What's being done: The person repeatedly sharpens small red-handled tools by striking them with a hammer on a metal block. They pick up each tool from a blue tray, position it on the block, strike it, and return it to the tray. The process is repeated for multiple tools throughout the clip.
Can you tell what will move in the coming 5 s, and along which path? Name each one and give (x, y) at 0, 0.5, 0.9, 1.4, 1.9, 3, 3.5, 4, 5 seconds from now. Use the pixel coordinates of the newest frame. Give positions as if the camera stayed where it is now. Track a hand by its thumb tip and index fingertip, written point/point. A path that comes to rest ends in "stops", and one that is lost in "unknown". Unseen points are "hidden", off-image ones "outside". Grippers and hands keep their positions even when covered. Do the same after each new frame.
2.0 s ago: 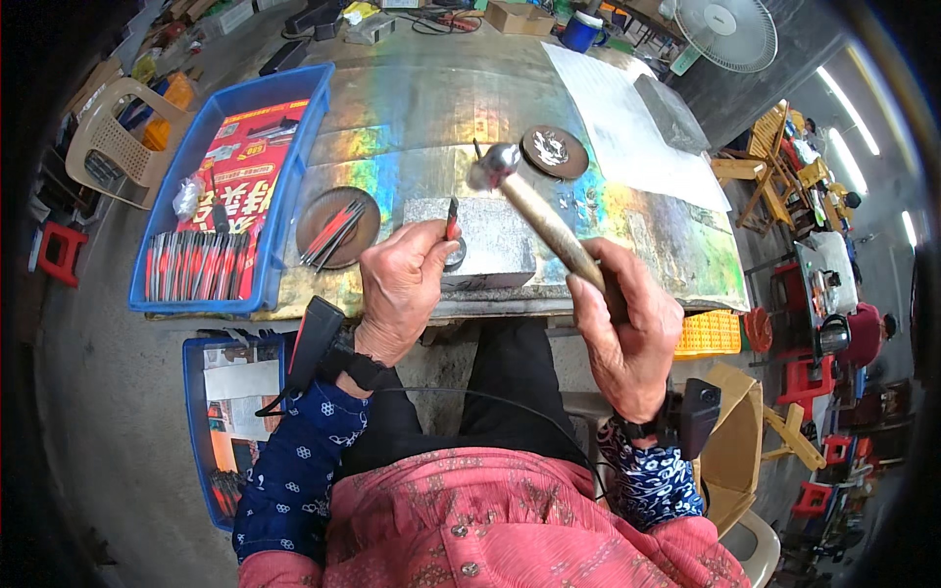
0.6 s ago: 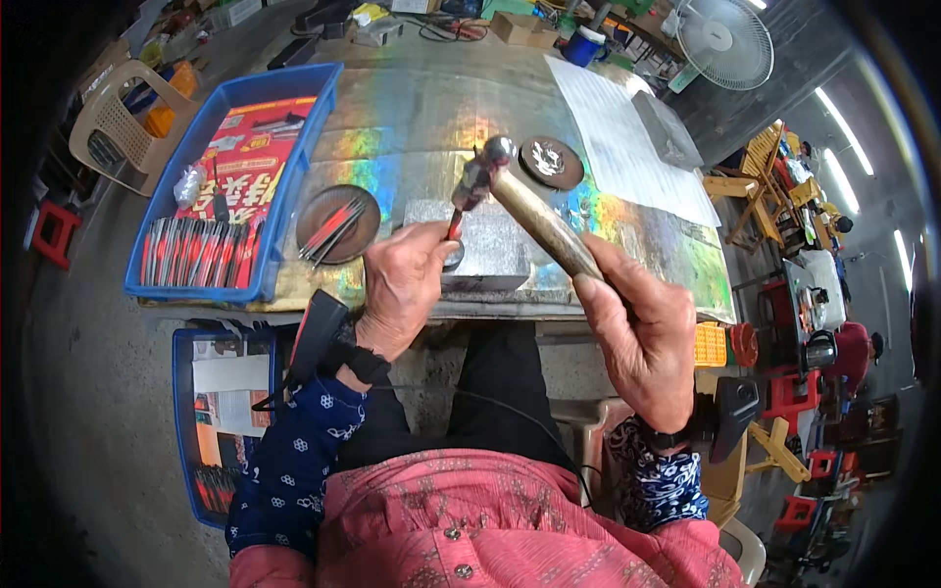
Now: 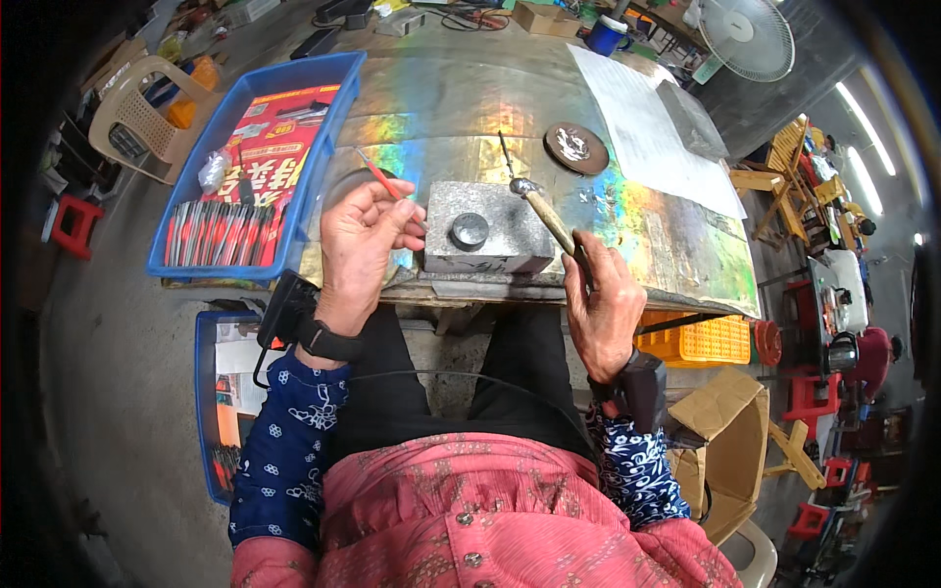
ball-peen hammer with wooden handle: (548, 220) (526, 221) (524, 219) (518, 220) (514, 220) (543, 225) stops
slim red-handled metal tool: (388, 185) (363, 212) (368, 197) hidden hidden hidden hidden hidden hidden
slim red-handled metal tool: hidden hidden hidden hidden hidden (241, 168) (332, 193) (415, 202) (423, 216)
left hand: (406, 201)/(411, 189) (352, 232)/(347, 214) (358, 227)/(357, 228) (290, 207)/(287, 198) (275, 231)/(264, 228) (253, 194)/(248, 197) (335, 189)/(338, 186) (424, 212)/(423, 204) (442, 232)/(445, 222)
right hand: (575, 262)/(580, 233) (546, 270)/(556, 233) (541, 270)/(555, 232) (544, 272)/(558, 231) (547, 272)/(559, 232) (593, 238)/(598, 225) (589, 211)/(586, 201) (579, 198)/(585, 207) (526, 267)/(528, 258)

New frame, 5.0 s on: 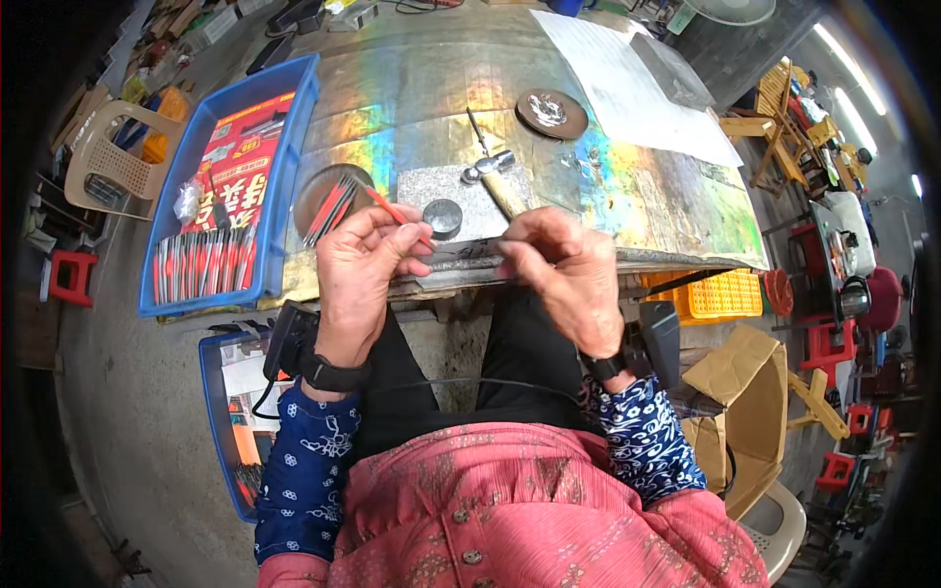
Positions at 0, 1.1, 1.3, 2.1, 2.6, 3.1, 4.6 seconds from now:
ball-peen hammer with wooden handle: (504, 196) (504, 196) (504, 196) (508, 203) (510, 203) (524, 183) (528, 171)
slim red-handled metal tool: (391, 212) (404, 237) (404, 236) (399, 179) (408, 181) (442, 197) (447, 194)
small silver metal tip: hidden (462, 264) (462, 262) (434, 217) (439, 218) hidden hidden
left hand: (413, 225)/(416, 213) (416, 245)/(425, 232) (420, 246)/(425, 230) (421, 196)/(421, 186) (427, 198)/(428, 190) (444, 212)/(441, 201) (447, 207)/(442, 193)
right hand: (508, 248)/(508, 239) (473, 271)/(477, 270) (472, 267)/(478, 267) (526, 247)/(538, 213) (524, 246)/(535, 210) (551, 220)/(556, 195) (580, 232)/(573, 186)

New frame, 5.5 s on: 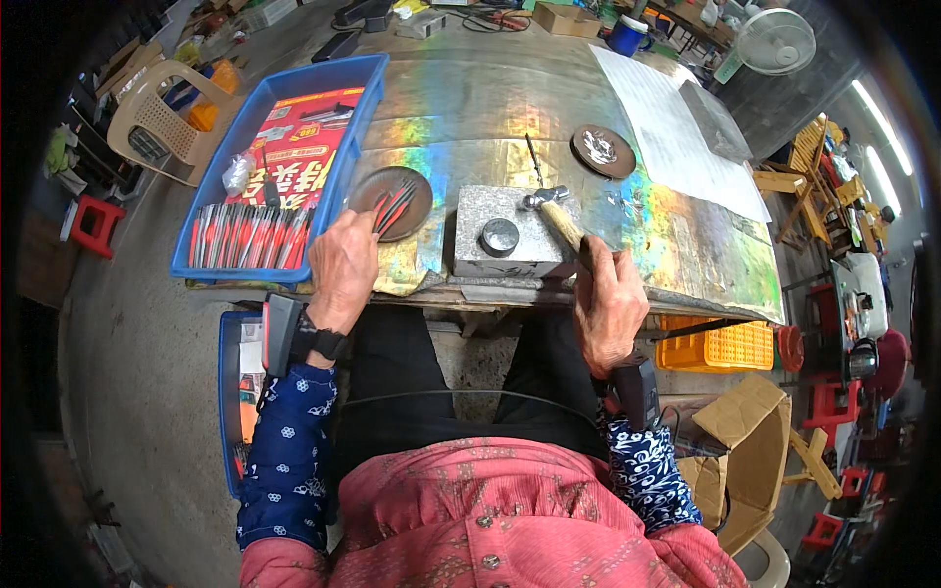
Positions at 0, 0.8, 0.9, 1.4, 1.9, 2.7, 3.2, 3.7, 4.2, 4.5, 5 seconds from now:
slim red-handled metal tool: hidden hidden hidden hidden hidden (268, 190) (327, 179) (446, 206) (461, 213) stops
left hand: (373, 232)/(369, 219) (369, 219)/(372, 216) (357, 219)/(364, 208) (283, 229)/(282, 225) (285, 228)/(283, 226) (278, 215)/(271, 209) (333, 175)/(342, 168) (453, 207)/(458, 200) (462, 224)/(467, 212) stops
right hand: (584, 279)/(592, 235) (568, 275)/(581, 236) (568, 274)/(582, 237) (571, 273)/(584, 236) (565, 271)/(580, 241) (630, 227)/(633, 219) (620, 213)/(623, 219) (624, 226)/(632, 223) (626, 229)/(625, 230) (630, 229)/(630, 229) (622, 237)/(620, 228)

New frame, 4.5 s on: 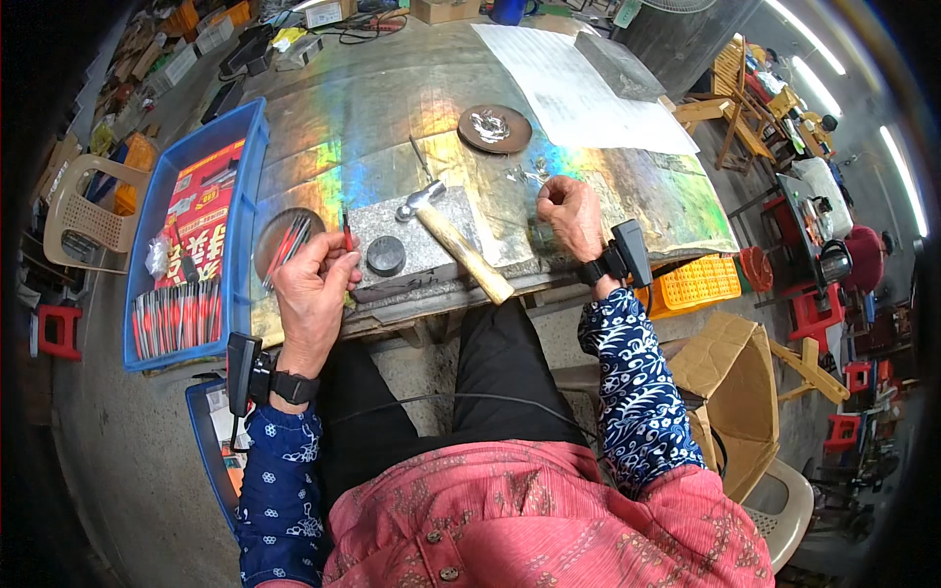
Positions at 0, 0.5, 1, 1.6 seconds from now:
slim red-handled metal tool: (348, 243) (346, 244) (342, 266) (346, 279)
left hand: (354, 253)/(354, 239) (352, 255)/(350, 240) (359, 276)/(364, 259) (353, 284)/(362, 268)
right hand: (541, 201)/(542, 201) (520, 217)/(516, 208) (431, 298)/(427, 288) (416, 313)/(421, 310)

